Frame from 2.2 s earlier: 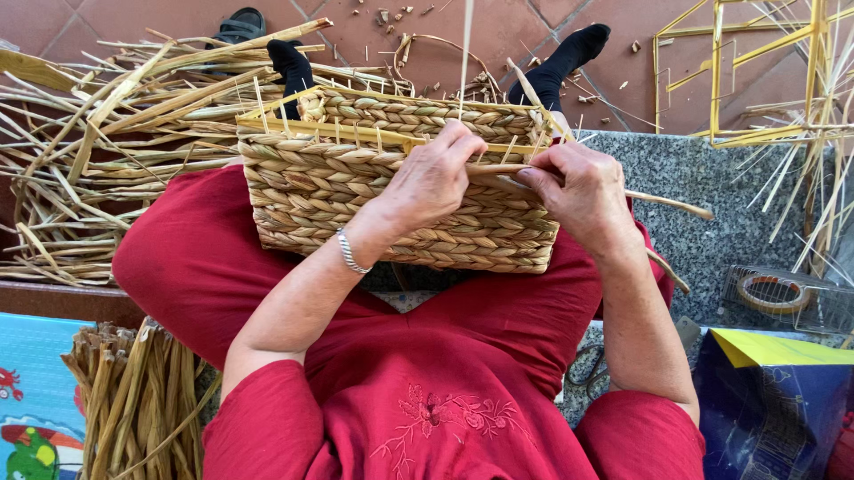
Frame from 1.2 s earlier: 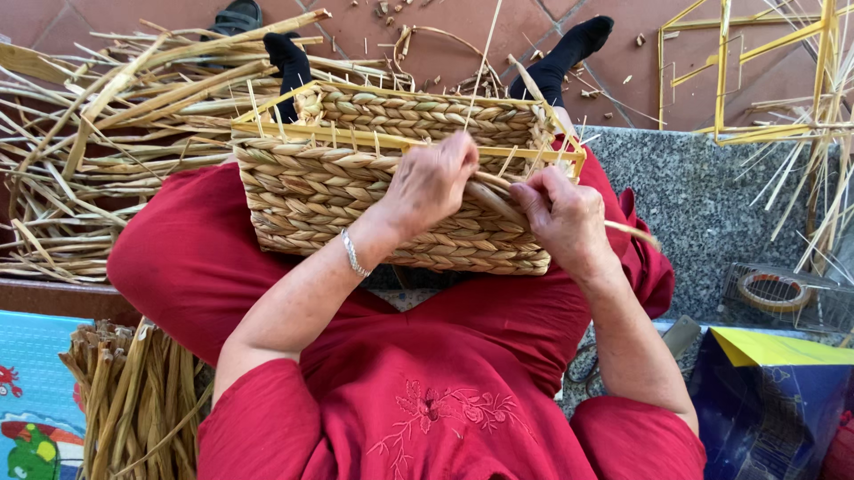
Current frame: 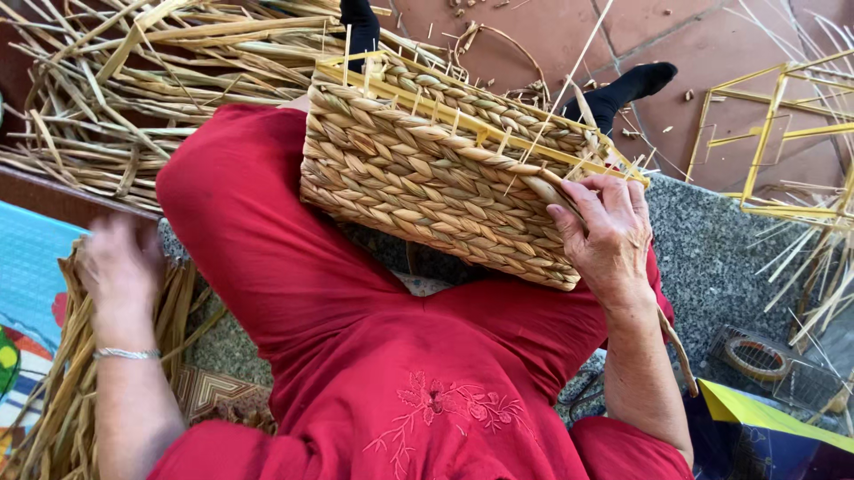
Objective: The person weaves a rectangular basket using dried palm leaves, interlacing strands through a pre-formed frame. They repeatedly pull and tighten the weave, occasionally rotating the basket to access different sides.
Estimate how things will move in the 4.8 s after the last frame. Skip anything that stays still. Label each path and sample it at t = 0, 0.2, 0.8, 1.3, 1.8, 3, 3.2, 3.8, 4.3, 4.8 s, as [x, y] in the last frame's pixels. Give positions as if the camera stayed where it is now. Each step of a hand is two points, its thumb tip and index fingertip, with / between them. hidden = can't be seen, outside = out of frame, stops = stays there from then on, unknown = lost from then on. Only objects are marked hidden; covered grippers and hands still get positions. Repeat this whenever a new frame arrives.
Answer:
rectangular woven basket: [454, 180] [453, 182] [452, 172] [415, 181] [384, 193] [486, 164] [483, 164] [489, 169] [481, 167] [483, 164]
thick dried leaf strand: hidden [125, 314] [350, 261] [164, 361] [230, 357] hidden hidden hidden hidden hidden
long pale dried leaf strand: hidden hidden hidden hidden hidden [694, 352] [656, 357] [750, 297] [760, 332] [746, 302]
left hand: [154, 220]/[139, 220] [176, 263]/[163, 264] [408, 203]/[400, 191] [159, 250]/[143, 260] [160, 300]/[147, 298] [549, 175]/[557, 154] [541, 169]/[551, 159] [538, 193]/[544, 182] [553, 158]/[557, 146] [557, 160]/[569, 154]
right hand: [553, 210]/[567, 183] [551, 214]/[563, 186] [455, 251]/[451, 235] [454, 241]/[449, 234] [417, 252]/[414, 239] unknown

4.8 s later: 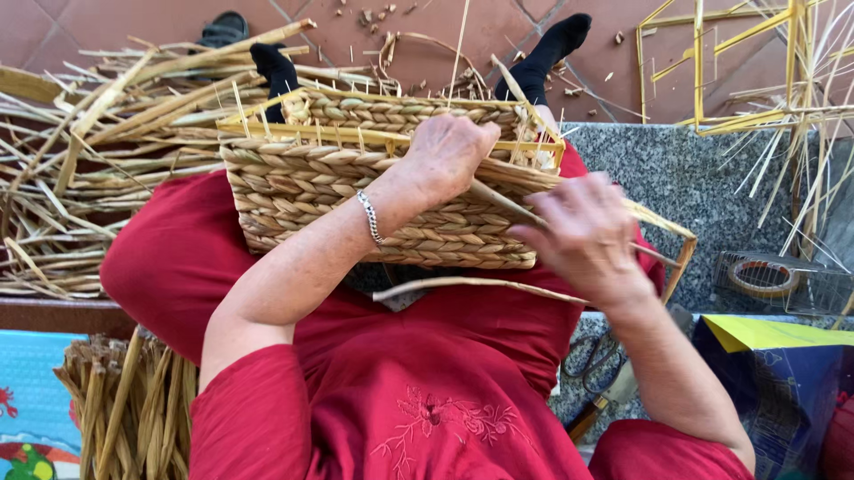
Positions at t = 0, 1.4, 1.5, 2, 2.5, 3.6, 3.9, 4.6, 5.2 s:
long pale dried leaf strand: [683, 237] [651, 282] [652, 275] [694, 257] [741, 236] [709, 232] [724, 193] [721, 182] [697, 220]
left hand: [472, 152]/[481, 142] [483, 155]/[485, 140] [481, 154]/[491, 139] [481, 175]/[516, 154] [482, 185]/[523, 149] [489, 183]/[520, 146] [491, 178]/[516, 154] [497, 181]/[498, 175] [501, 131]/[517, 115]
right hand: [529, 226]/[546, 207] [523, 186]/[539, 184] [532, 198]/[550, 186] [543, 195]/[551, 181] [539, 189]/[550, 186] [567, 156]/[563, 143] [543, 153]/[552, 157] [525, 156]/[563, 157] [684, 245]/[697, 229]

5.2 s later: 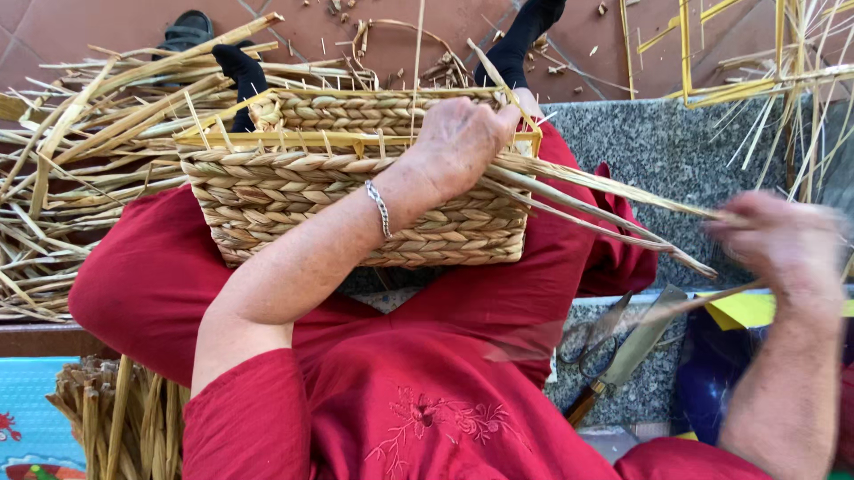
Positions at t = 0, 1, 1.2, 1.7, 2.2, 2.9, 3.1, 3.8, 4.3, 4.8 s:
rectangular woven basket: [356, 184] [360, 190] [359, 188] [364, 188] [359, 183] [366, 184] [367, 187] [360, 184] [378, 188] [375, 194]
long pale dried leaf strand: [694, 211] [662, 246] [669, 234] [605, 207] [670, 231] [598, 245] [597, 250] [568, 176] [566, 183] [566, 189]
left hand: [486, 128]/[502, 110] [495, 167]/[524, 146] [496, 196]/[518, 165] [518, 173]/[523, 149] [500, 157]/[495, 151] [516, 146]/[512, 145] [521, 151]/[519, 144] [513, 147]/[524, 137] [467, 156]/[489, 97] [457, 164]/[482, 132]
right hand: [682, 236]/[696, 218] [532, 193]/[536, 175] [530, 174]/[523, 159] [539, 166]/[540, 147] [517, 158]/[545, 157] [542, 180]/[555, 191] [549, 178]/[563, 180] [563, 141]/[577, 143] [569, 154]/[575, 156] [563, 155]/[573, 156]

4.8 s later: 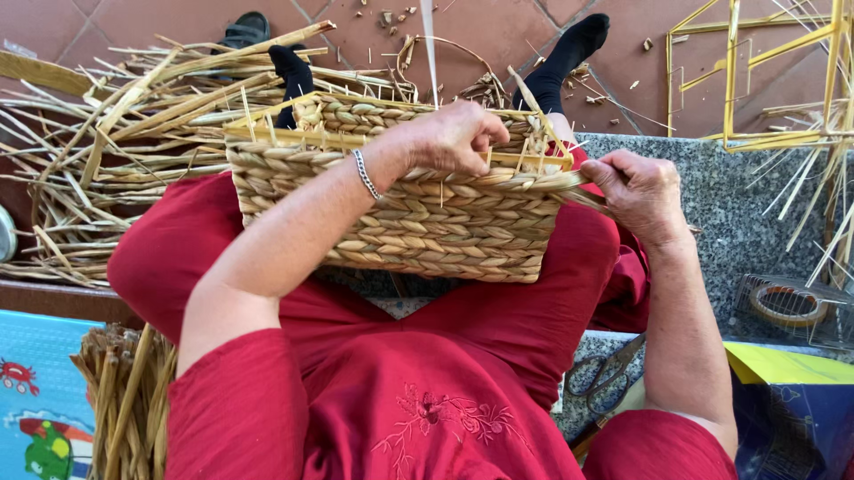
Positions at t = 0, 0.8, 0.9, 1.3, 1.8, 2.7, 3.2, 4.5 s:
rectangular woven basket: [395, 191] [376, 182] [371, 178] [383, 181] [386, 183] [382, 178] [383, 171] [403, 169]
long pale dried leaf strand: [587, 197] [739, 193] [762, 204] [561, 102] [572, 77] [463, 241] [451, 223] [732, 111]
left hand: [478, 166]/[505, 136] [539, 168]/[530, 152] [533, 165]/[529, 152] [530, 168]/[548, 154] [535, 164]/[554, 157] [523, 156]/[511, 156] [543, 129]/[547, 142] [547, 172]/[568, 121]
right hand: [586, 163]/[597, 165] [841, 245]/[839, 240] unknown

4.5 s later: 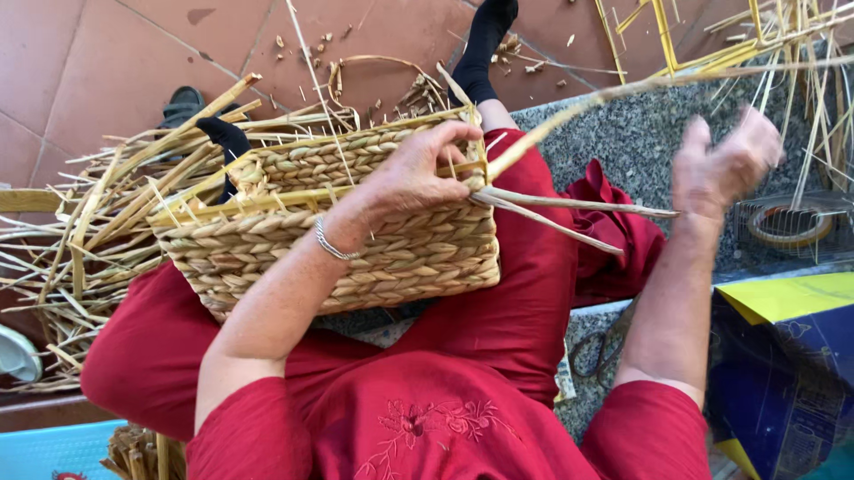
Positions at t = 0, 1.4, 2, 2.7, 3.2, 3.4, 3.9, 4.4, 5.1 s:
rectangular woven basket: [334, 221] [337, 212] [334, 212] [395, 222] [391, 272] [372, 298] [344, 312] [345, 309] [335, 318]
long pale dried leaf strand: [627, 91] [692, 153] [682, 138] [328, 286] [278, 421] [283, 435] [254, 459] [237, 479] outside
left hand: [472, 190]/[482, 136] [478, 158]/[480, 144] [490, 153]/[486, 130] [261, 241]/[235, 184] [271, 299]/[271, 275] [276, 292]/[284, 273] [296, 312]/[294, 280] [308, 304]/[289, 287] [301, 328]/[270, 317]
right hand: [691, 125]/[722, 110] [505, 187]/[508, 159] [504, 127]/[494, 150] [525, 171]/[532, 139] [509, 312]/[531, 283] [469, 343]/[481, 321] [325, 299]/[291, 285] [327, 286]/[328, 276] [328, 282]/[330, 274]

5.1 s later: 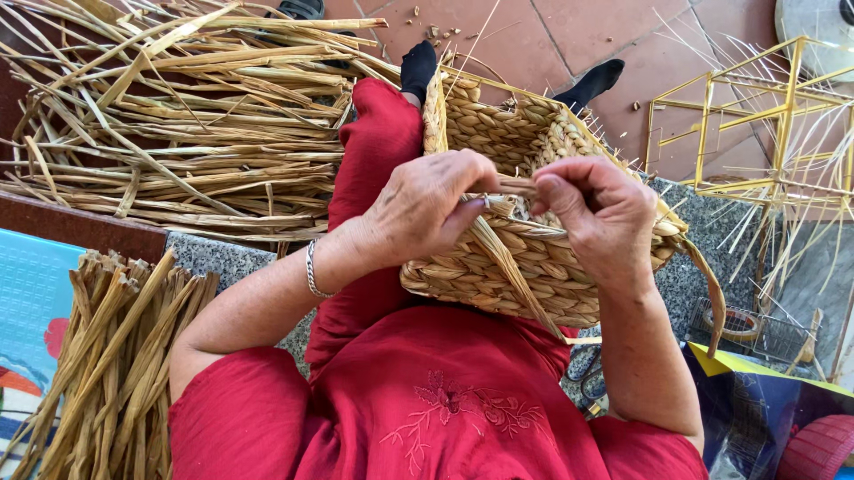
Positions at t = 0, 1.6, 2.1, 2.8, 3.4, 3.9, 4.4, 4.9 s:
rectangular woven basket: [534, 213] [486, 195] [467, 193] [519, 212] [532, 205] [533, 204] [535, 204] [527, 200]
long pale dried leaf strand: [518, 280] [380, 238] [380, 238] [485, 277] [491, 274] [496, 255] [603, 295] [500, 120]
thin dried leaf strand: hidden [251, 276] [284, 285] [407, 274] [620, 255] [606, 249] [632, 235] [650, 273]
left hand: [489, 208]/[488, 182] [297, 193]/[274, 187] [295, 223]/[298, 217] [470, 200]/[472, 173] [454, 236]/[450, 225] [487, 176]/[496, 152] [495, 186]/[504, 173] [489, 195]/[497, 178]
right hand: [544, 181]/[543, 177] [524, 235]/[546, 232] [462, 249]/[471, 254] unknown

